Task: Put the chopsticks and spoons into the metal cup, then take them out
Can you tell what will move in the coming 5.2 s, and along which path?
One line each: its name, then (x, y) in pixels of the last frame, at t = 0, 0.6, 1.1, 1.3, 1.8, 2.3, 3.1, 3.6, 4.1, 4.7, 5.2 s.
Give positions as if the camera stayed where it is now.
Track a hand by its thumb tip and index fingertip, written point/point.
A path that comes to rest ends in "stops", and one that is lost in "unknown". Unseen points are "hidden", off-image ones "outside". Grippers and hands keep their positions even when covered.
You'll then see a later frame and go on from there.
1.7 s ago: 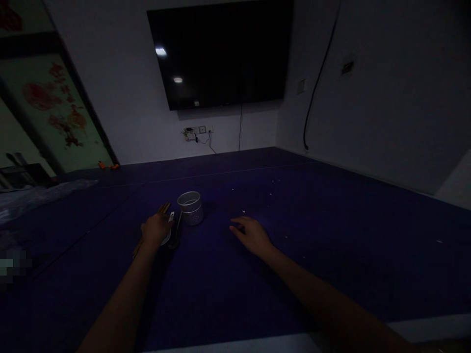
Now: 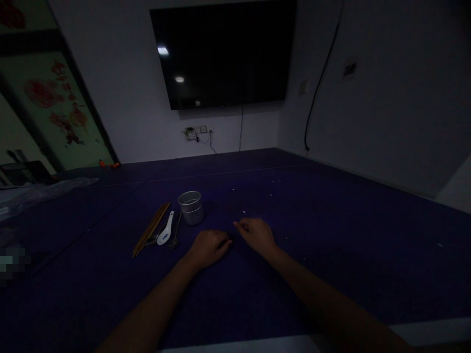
bunch of wooden chopsticks: (151, 229) (151, 229) (151, 229) (151, 229) (154, 226) (154, 226) (150, 223) (170, 217) (205, 206) (228, 233) (230, 234)
left hand: (231, 243)/(226, 247) (203, 217)/(201, 220) (160, 221)/(146, 229) (161, 224)/(149, 230) (159, 225)/(153, 230) stops
right hand: (235, 222)/(239, 232) (235, 222)/(239, 232) (236, 222)/(240, 232) (236, 222)/(240, 232) (236, 223)/(239, 231) (236, 222)/(240, 232) (236, 222)/(241, 232) (236, 222)/(241, 231) (239, 216)/(243, 227) (229, 229)/(225, 217) (232, 232)/(224, 224)

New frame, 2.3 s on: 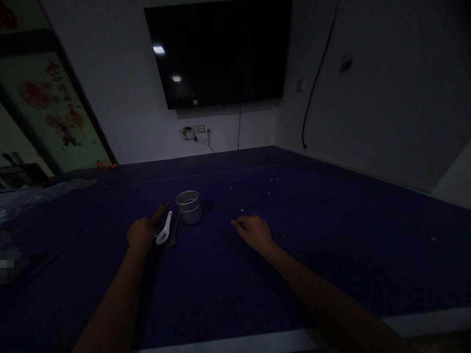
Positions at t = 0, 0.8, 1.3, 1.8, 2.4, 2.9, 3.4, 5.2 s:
bunch of wooden chopsticks: (151, 226) (147, 224) (166, 217) (198, 205) (223, 231) stops
right hand: (233, 221)/(237, 230) (233, 221)/(238, 230) (233, 220)/(238, 229) (235, 214)/(240, 226) (226, 227)/(222, 215) (229, 230)/(222, 222) (230, 230)/(220, 225) (230, 233)/(223, 239)

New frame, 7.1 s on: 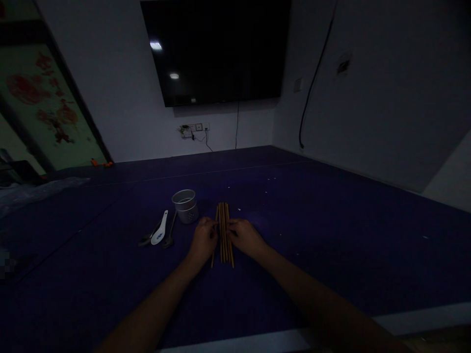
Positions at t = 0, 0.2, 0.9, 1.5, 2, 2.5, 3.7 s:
left hand: (211, 234)/(221, 225) (213, 232)/(222, 224) (218, 233)/(226, 228) (219, 233)/(230, 226) (218, 233)/(230, 225) (218, 235)/(231, 227) (216, 233)/(223, 222)
right hand: (228, 232)/(223, 236) (230, 231)/(224, 236) (227, 233)/(219, 237) (229, 233)/(219, 238) (227, 262)/(216, 232) (229, 271)/(218, 227) (229, 271)/(220, 224)

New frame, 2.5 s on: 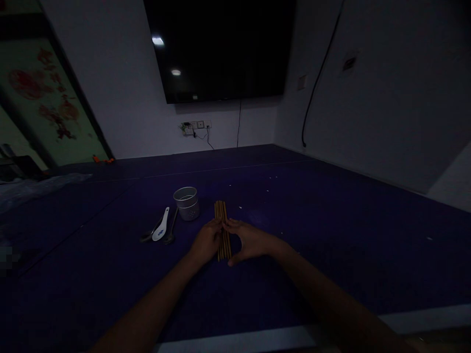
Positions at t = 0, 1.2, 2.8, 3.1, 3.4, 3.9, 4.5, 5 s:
left hand: (219, 232)/(232, 225) (217, 230)/(224, 219) stops
right hand: (229, 268)/(219, 224) (229, 268)/(221, 221) (227, 233)/(221, 223) unknown

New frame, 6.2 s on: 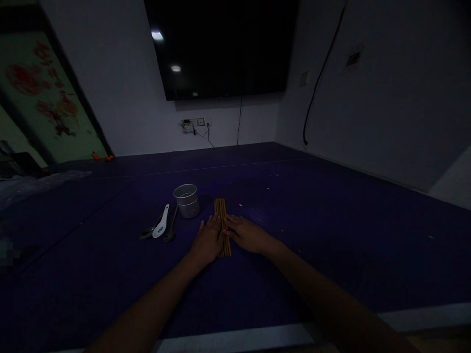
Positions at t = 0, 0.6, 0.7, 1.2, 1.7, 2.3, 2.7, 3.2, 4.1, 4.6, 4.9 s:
metal spoon: (173, 224) (173, 224) (173, 224) (173, 224) (173, 224) (173, 224) (173, 224) (173, 221) (173, 217) (169, 212) (165, 194)
left hand: (225, 230)/(221, 218) (224, 229)/(221, 217) (224, 229)/(221, 217) (225, 230)/(223, 218) (224, 228)/(223, 218) (223, 227)/(223, 218) (223, 227)/(224, 219) (169, 200)/(172, 207) (173, 221)/(169, 223) (170, 214)/(166, 219) (167, 199)/(165, 203)

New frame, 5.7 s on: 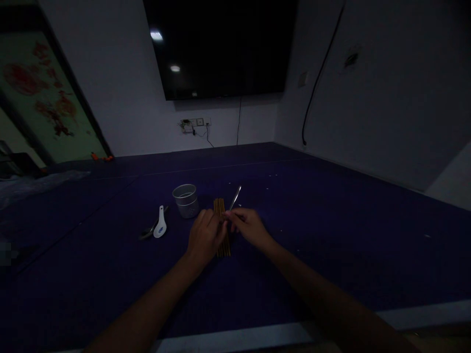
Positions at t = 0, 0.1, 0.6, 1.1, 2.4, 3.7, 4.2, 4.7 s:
metal spoon: (232, 206) (232, 207) (238, 218) (238, 222) (232, 229) stops
white soup spoon: (160, 224) (160, 224) (160, 224) (160, 224) (159, 214) (158, 212) (153, 196) (219, 215)
left hand: (225, 222)/(223, 225) (226, 223)/(224, 225) (167, 200)/(162, 199) (165, 211)/(155, 217) (164, 215)/(155, 218) (164, 213)/(155, 219) (157, 195)/(154, 200) (218, 222)/(218, 219)
right hand: (225, 212)/(225, 225) (226, 211)/(226, 224) (237, 206)/(235, 216) (236, 213)/(234, 222) (230, 221)/(233, 229) (231, 220)/(233, 228) (232, 212)/(234, 221) (220, 221)/(216, 218)

